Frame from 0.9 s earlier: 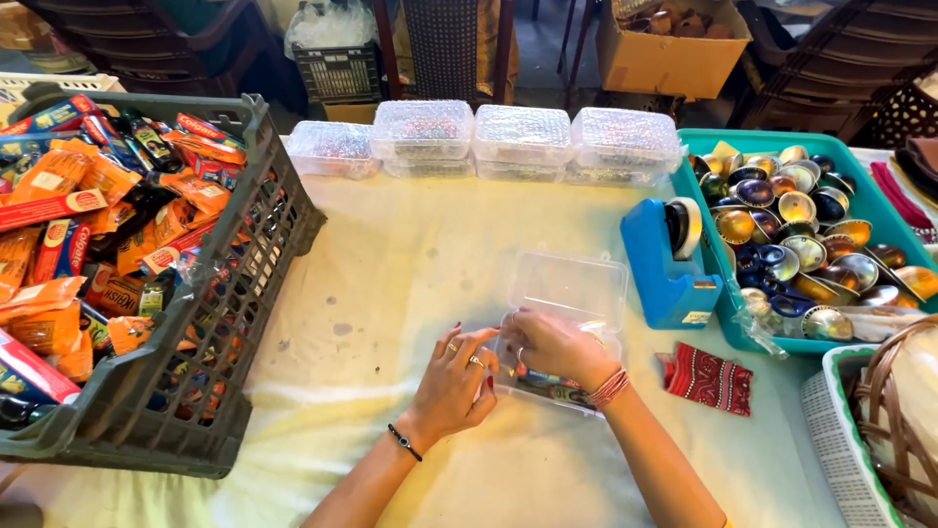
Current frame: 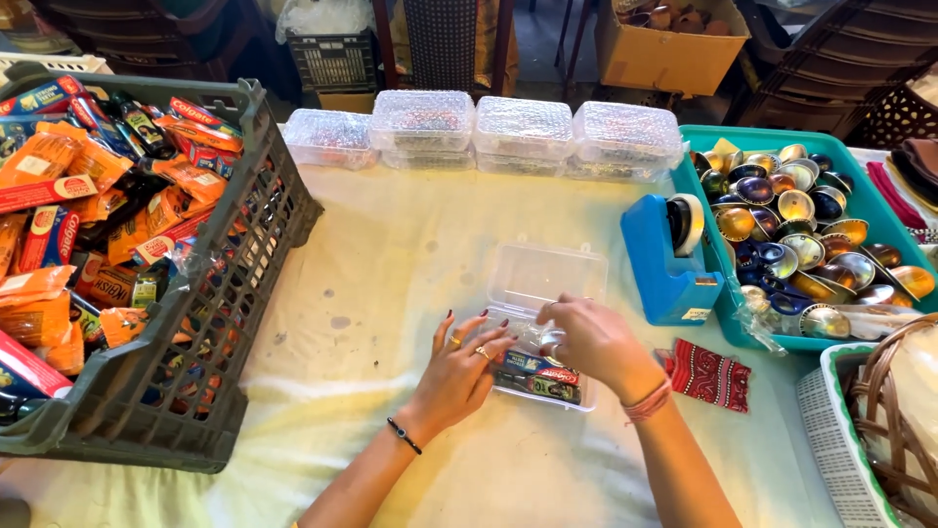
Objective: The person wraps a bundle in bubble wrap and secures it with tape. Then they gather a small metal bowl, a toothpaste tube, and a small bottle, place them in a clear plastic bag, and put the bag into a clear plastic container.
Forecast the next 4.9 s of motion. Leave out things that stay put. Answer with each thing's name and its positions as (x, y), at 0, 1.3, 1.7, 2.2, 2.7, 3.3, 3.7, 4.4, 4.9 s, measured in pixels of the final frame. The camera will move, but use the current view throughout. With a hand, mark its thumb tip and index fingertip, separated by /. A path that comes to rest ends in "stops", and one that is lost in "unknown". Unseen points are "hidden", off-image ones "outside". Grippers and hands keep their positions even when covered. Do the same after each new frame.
clear plastic container with hinged lid: (539, 330) (526, 319) (527, 319) (525, 318) (527, 319) (529, 315) (527, 322) (509, 335) (510, 332)
clear bag with metal bowl, toothpaste and bottle: (536, 367) (534, 346) (534, 344) (532, 347) (526, 348) (535, 346) (530, 345) (515, 342) (505, 340)
left hand: (485, 366)/(505, 336) (492, 356)/(496, 334) (491, 358)/(495, 335) (492, 358)/(503, 332) (490, 361)/(497, 335) (501, 359)/(508, 341) (525, 378)/(485, 317) (522, 382)/(514, 334) (458, 484)/(426, 413)
right hand: (549, 354)/(543, 325) (568, 309)/(582, 273) (568, 301)/(573, 287) (553, 336)/(554, 313) (558, 342)/(555, 316) (541, 318)/(583, 266) (611, 255)/(586, 283) (511, 315)/(512, 286) (505, 317)/(509, 288)

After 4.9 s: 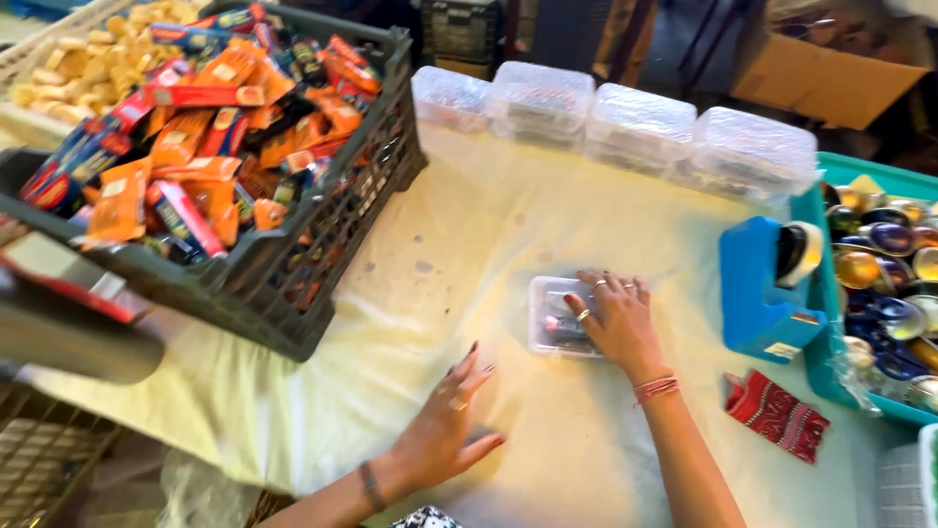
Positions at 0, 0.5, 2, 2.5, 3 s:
clear plastic container with hinged lid: (575, 317) (571, 314) (589, 332) stops
left hand: (499, 441)/(484, 370) (186, 519)/(126, 517) (386, 373)/(344, 339) unknown
right hand: (572, 302)/(582, 277) (568, 297)/(577, 273) (582, 292)/(566, 289) (589, 296)/(572, 292) (602, 295)/(589, 282)

